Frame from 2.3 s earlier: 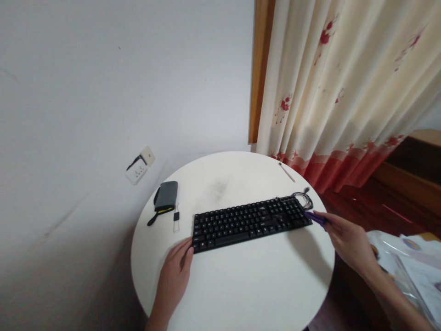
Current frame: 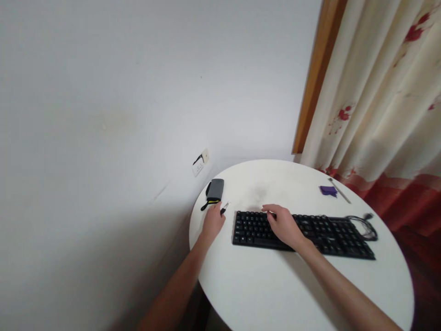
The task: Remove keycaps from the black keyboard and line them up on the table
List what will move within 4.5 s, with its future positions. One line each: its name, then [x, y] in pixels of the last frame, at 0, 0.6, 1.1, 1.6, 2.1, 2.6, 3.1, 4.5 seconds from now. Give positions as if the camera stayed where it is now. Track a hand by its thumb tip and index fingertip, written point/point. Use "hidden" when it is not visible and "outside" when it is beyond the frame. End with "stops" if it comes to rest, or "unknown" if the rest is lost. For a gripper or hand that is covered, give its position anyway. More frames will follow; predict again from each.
black keyboard: [301, 234] [301, 234] [306, 240] [324, 251] stops
black wire keycap puller: [223, 211] [263, 212] [285, 211] [280, 207] [268, 210] [264, 213] [258, 215] [273, 204]
black keycap: hidden hidden hidden hidden [254, 225] [254, 225] [254, 225] [265, 211]
left hand: [220, 215]/[223, 204] [250, 215]/[252, 206] [250, 222]/[250, 211] [261, 211]/[259, 216] [253, 219]/[253, 221] [250, 227]/[253, 225] [251, 227]/[252, 225] [265, 216]/[265, 211]
right hand: [270, 214]/[261, 211] [265, 206]/[263, 211] [287, 210]/[286, 221] [283, 206]/[281, 212] [266, 209]/[267, 209] [263, 213]/[264, 215] [258, 217]/[258, 221] [270, 205]/[270, 209]

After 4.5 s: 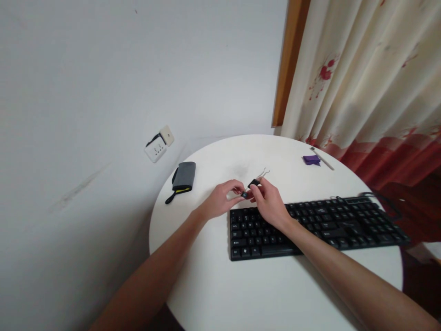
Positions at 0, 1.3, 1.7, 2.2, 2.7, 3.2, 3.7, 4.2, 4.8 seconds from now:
black wire keycap puller: [254, 184] [263, 181] [262, 182] [259, 186] [253, 194] [249, 203] [250, 198] [264, 180] [269, 177]
black keycap: [244, 194] [227, 170] stops
left hand: [245, 199]/[245, 193] [226, 173]/[227, 170] [224, 173]/[224, 169] [228, 169]/[228, 162] [245, 199]/[247, 201] [246, 220]/[244, 210] [248, 216]/[246, 209] [254, 198]/[255, 191] [260, 198]/[263, 194]
right hand: [250, 186]/[251, 190] [261, 183]/[260, 188] [260, 184]/[260, 189] [257, 188]/[257, 193] [251, 197]/[251, 203] [248, 206]/[245, 210] [250, 202]/[249, 206] [260, 183]/[259, 188] [265, 180]/[266, 184]

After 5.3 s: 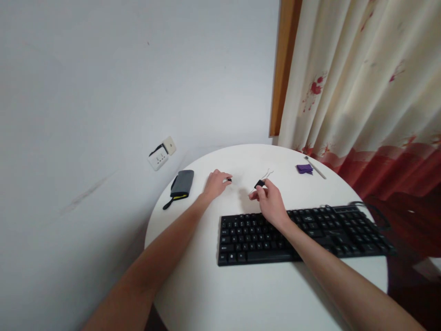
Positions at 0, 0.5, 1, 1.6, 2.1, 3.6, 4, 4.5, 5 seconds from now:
black wire keycap puller: [260, 184] [259, 185] [262, 183] [263, 182] [264, 181] [247, 204] [249, 198] [255, 188] [258, 185]
black keycap: hidden hidden hidden hidden hidden hidden [242, 210] [245, 201] [250, 202]
left hand: [231, 182]/[233, 178] [230, 180]/[231, 175] [220, 181]/[219, 172] [221, 180]/[220, 173] [221, 181]/[220, 174] [243, 221]/[241, 216] [243, 218]/[243, 217] [247, 205]/[248, 199] [252, 207]/[254, 202]
right hand: [257, 186]/[256, 189] [256, 188]/[255, 191] [258, 186]/[258, 188] [260, 185]/[259, 187] [261, 183]/[260, 187] [245, 208]/[247, 211] [246, 202]/[246, 205] [251, 191]/[250, 193] [253, 189]/[255, 193]

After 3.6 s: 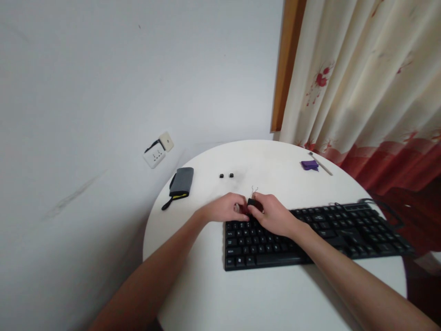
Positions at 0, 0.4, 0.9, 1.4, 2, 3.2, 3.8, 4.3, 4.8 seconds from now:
black wire keycap puller: [253, 203] [255, 197] [262, 186] [265, 183] [271, 179] stops
black keycap: hidden [248, 210] [252, 200] [257, 201] [237, 177] stops
left hand: [249, 221]/[246, 216] [249, 219]/[249, 217] [254, 204]/[254, 198] [259, 206]/[261, 201] [237, 179]/[237, 176] [236, 177]/[234, 172] [231, 177]/[227, 171] [235, 177]/[230, 168] [231, 177]/[226, 168]
right hand: [252, 207]/[254, 210] [252, 201]/[252, 205] [257, 189]/[256, 191] [260, 187]/[261, 191] [266, 180]/[265, 184] stops

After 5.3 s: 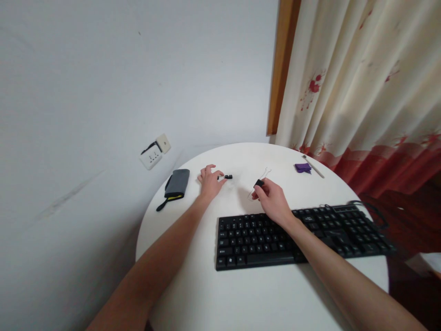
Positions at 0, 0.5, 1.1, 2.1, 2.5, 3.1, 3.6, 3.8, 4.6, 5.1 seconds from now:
black wire keycap puller: [259, 183] [259, 183] [254, 189] [249, 200] [252, 193] [257, 185] [258, 183] stops
black keycap: hidden hidden hidden hidden [247, 209] [248, 199] [248, 199] [242, 190] [239, 192] [237, 177]
left hand: [225, 180]/[223, 176] [225, 179]/[223, 177] [240, 201]/[242, 200] [251, 221]/[248, 218] [251, 216]/[249, 214] [250, 203]/[253, 198] [249, 201]/[251, 197] [242, 191]/[241, 189] [241, 193]/[241, 191] [237, 179]/[237, 174]
right hand: [256, 186]/[257, 191] [256, 186]/[257, 191] [252, 192]/[253, 196] [249, 206]/[251, 211] [249, 198]/[251, 205] [253, 188]/[252, 192] [254, 185]/[255, 192] [257, 184]/[258, 191] [260, 181]/[260, 188] [257, 183]/[257, 189]

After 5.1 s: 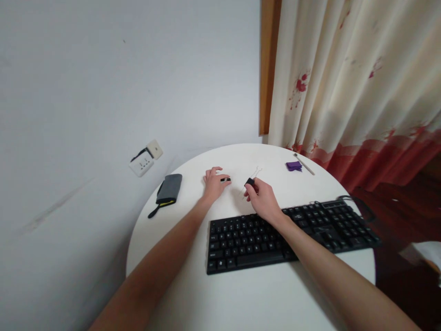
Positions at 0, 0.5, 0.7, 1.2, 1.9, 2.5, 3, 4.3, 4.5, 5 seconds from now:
black wire keycap puller: [250, 182] [250, 184] [249, 184] [248, 185] [248, 185] [246, 188] [244, 204] [247, 188] stops
left hand: [230, 182]/[229, 177] [229, 181]/[227, 175] [229, 181]/[226, 175] [228, 181]/[225, 176] [228, 181]/[227, 175] [227, 182]/[228, 175] [237, 212]/[240, 216] [242, 209]/[242, 201] [241, 207]/[241, 202] [240, 206]/[245, 201]
right hand: [247, 185]/[247, 191] [246, 187]/[247, 192] [246, 187]/[247, 194] [245, 189]/[246, 195] [244, 189]/[246, 195] [243, 193]/[244, 197] [243, 209]/[248, 215] [243, 192]/[243, 198] stops

